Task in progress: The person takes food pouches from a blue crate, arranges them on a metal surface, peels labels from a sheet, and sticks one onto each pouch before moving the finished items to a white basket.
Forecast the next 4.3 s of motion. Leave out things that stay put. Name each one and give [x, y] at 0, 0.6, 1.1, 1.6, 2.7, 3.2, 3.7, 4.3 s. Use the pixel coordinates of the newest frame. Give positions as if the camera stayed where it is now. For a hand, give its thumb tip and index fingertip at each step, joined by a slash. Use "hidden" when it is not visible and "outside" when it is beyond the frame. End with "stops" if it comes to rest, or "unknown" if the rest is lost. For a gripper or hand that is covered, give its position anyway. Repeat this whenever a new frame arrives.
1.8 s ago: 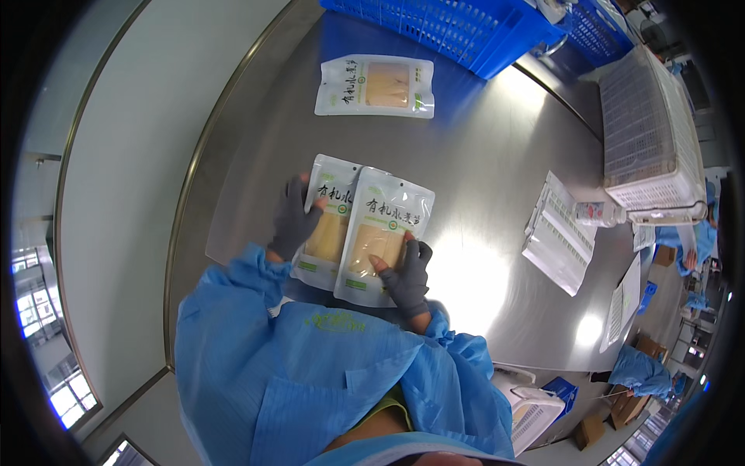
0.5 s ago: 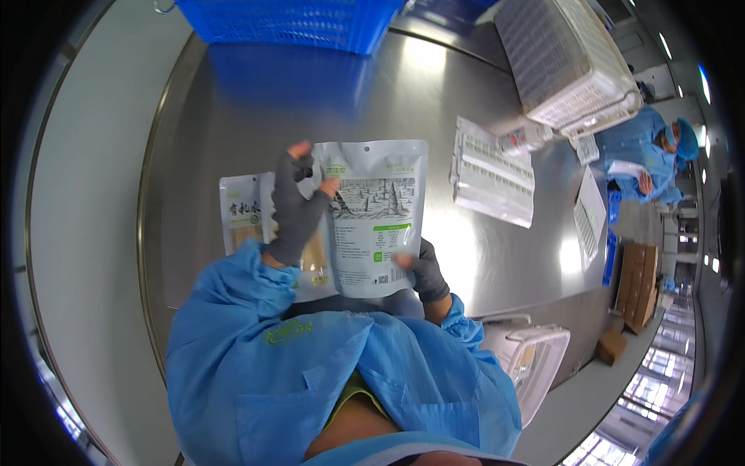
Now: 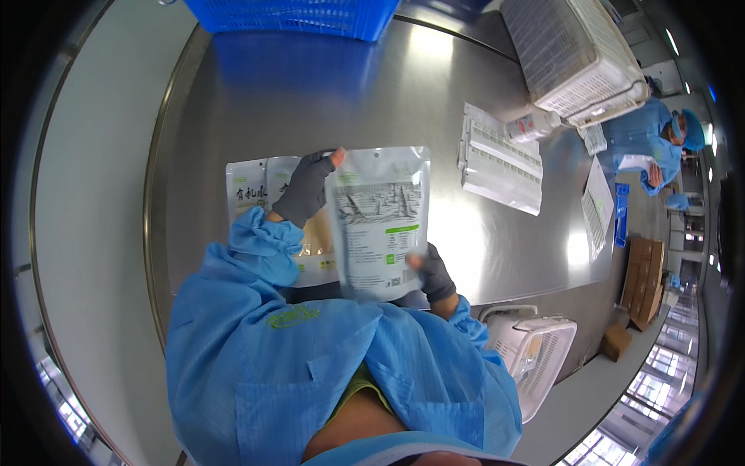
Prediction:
white bamboo shoot pouch: [380, 223] [363, 210] stops
white bamboo shoot pouch: hidden hidden hidden hidden hidden hidden [366, 99] [326, 187]
white bamboo shoot pouch: hidden hidden hidden hidden hidden hidden [406, 206] [442, 255]
blue plastic crate of pouches: [293, 16] [293, 16] outside outside [293, 37] [294, 44] stops
left hand: [340, 149]/[350, 153] [224, 117]/[230, 118] outside outside [341, 42]/[339, 14] [342, 91]/[316, 43] [339, 203]/[337, 150] [302, 217]/[299, 177]
right hand: [410, 258]/[399, 239] [344, 245]/[345, 219] outside outside outside outside [446, 214]/[433, 197] [446, 253]/[464, 233]

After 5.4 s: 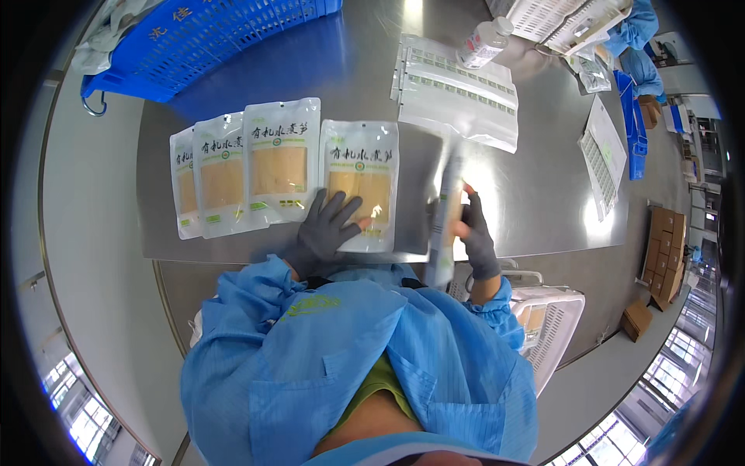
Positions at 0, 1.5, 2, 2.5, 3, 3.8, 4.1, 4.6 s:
white bamboo shoot pouch: [281, 161] [292, 174] [270, 133] stops
white bamboo shoot pouch: [445, 213] [415, 200] [405, 192] stops
left hand: [355, 256]/[364, 219] [307, 192]/[297, 151] [395, 90]/[379, 81] [395, 72]/[388, 63] [403, 65]/[397, 56] [394, 73]/[399, 64] [392, 73]/[394, 69] [408, 74]/[414, 57]
right hand: [450, 223]/[453, 184] [402, 219]/[412, 181] [485, 144]/[498, 131] [510, 120]/[504, 117] [506, 109]/[504, 95] [504, 106]/[501, 97] [503, 109]/[509, 94] [472, 95]/[476, 83]

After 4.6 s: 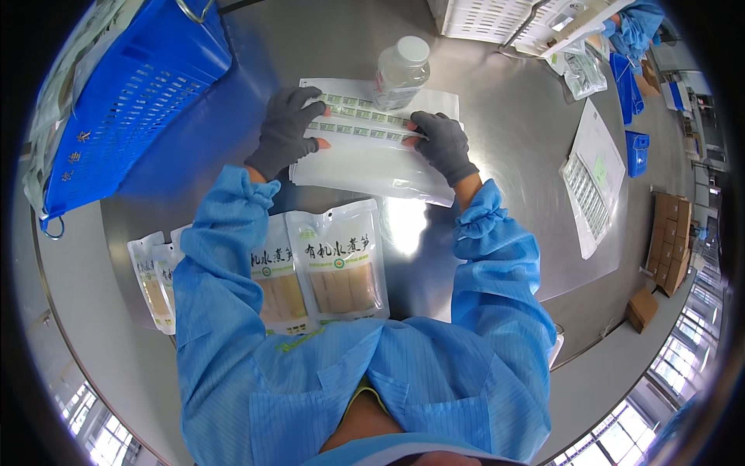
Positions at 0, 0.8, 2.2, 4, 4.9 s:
clear plastic bottle with white cap: [400, 75] [400, 75] [400, 75] [400, 75] [378, 74]
left hand: [318, 135]/[320, 115] [319, 126]/[315, 118] [313, 139]/[313, 128] [361, 136]/[340, 78] [386, 95]/[362, 49]
right hand: [409, 141]/[413, 125] [424, 135]/[426, 131] [447, 168]/[456, 138] [452, 170]/[464, 151] [454, 148]/[459, 136]

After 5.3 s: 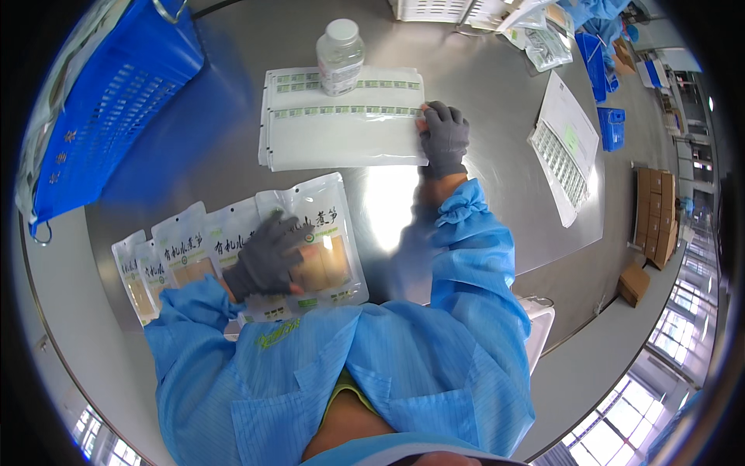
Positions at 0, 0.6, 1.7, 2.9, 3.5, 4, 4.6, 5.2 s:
white bamboo shoot pouch: [239, 250] [239, 250] [239, 250] [239, 250] [249, 266] [263, 268] stops
white bamboo shoot pouch: [312, 243] [348, 244] [344, 246] [347, 246] [336, 235] stops
left hand: [302, 287]/[308, 243] [336, 269]/[343, 224] [321, 259]/[329, 227] [318, 255]/[332, 219] [269, 276]/[260, 245] [266, 266]/[268, 227] [263, 270]/[269, 237] [262, 263]/[260, 226]
right hand: [422, 121]/[424, 109] [375, 178]/[371, 176] [336, 201]/[342, 199] [361, 177]/[372, 157] [406, 140]/[406, 124] [266, 210]/[267, 211] [269, 216]/[276, 213] [268, 212]/[279, 206]

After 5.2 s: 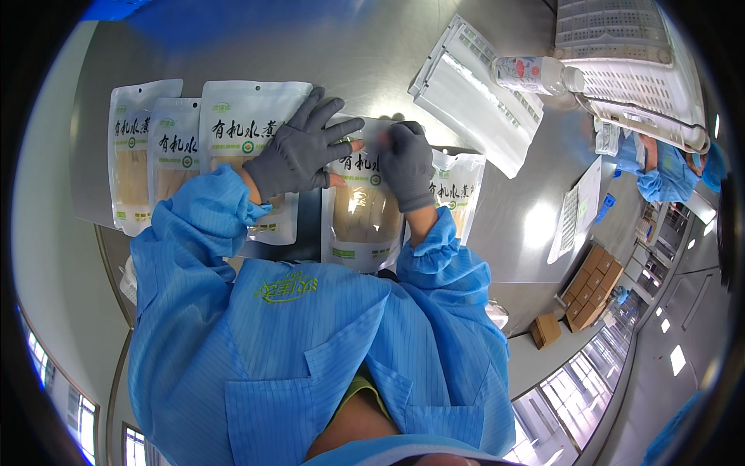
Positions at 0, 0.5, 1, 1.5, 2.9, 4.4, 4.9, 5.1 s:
white bamboo shoot pouch: [249, 157] [249, 157] [249, 157] [249, 157] [329, 190] [336, 190] [372, 194] [378, 170]
white bamboo shoot pouch: [364, 196] [365, 197] [373, 197] [422, 218] [437, 200] stops
white bamboo shoot pouch: [453, 196] [453, 196] [443, 218] [467, 229] [468, 217] stops
left hand: [335, 187]/[354, 147] [330, 178]/[335, 146] [339, 227]/[360, 170] [380, 233]/[409, 188] [305, 193]/[326, 151] [315, 203]/[308, 150] [355, 227]/[362, 180] [329, 210]/[333, 164]
right hand: [375, 138]/[387, 138] [373, 135]/[390, 122] [426, 175]/[451, 159] [487, 198]/[501, 187] [343, 130]/[349, 129] [332, 127]/[355, 116] [502, 133]/[511, 121] [496, 128]/[506, 114]

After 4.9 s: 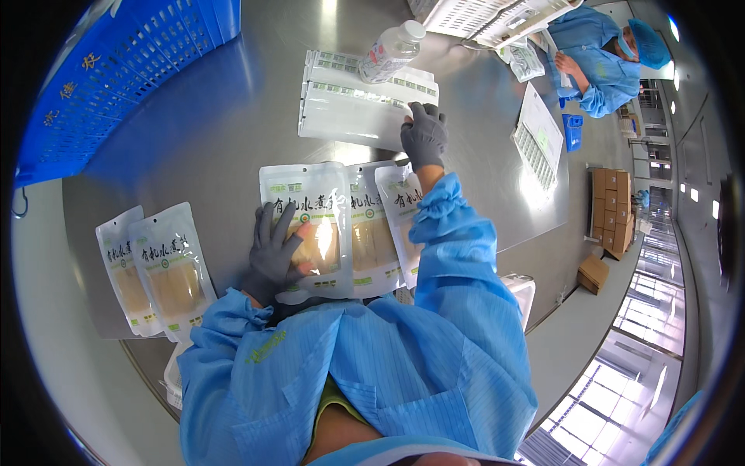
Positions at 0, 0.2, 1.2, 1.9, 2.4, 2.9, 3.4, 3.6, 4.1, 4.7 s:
white bamboo shoot pouch: [172, 270] [172, 270] [205, 258] [201, 258] [200, 258] [201, 256] [204, 258] [209, 259] [215, 250] [209, 249]
white bamboo shoot pouch: [306, 231] [302, 209] stops
left hand: [315, 266]/[304, 224] [288, 261]/[275, 223] [212, 260]/[200, 218] [209, 277]/[207, 235] [209, 276]/[206, 236] [209, 271]/[197, 228] [207, 270]/[196, 230] [205, 265]/[191, 226] [197, 258]/[171, 224] [219, 271]/[216, 256]
right hand: [408, 120]/[410, 106] [405, 120]/[406, 103] [207, 196]/[206, 198] [207, 209]/[211, 206] [203, 211]/[210, 207] [199, 209]/[208, 207] [206, 212]/[205, 189] [212, 206]/[206, 186] [191, 214]/[196, 178] [179, 214]/[189, 187]

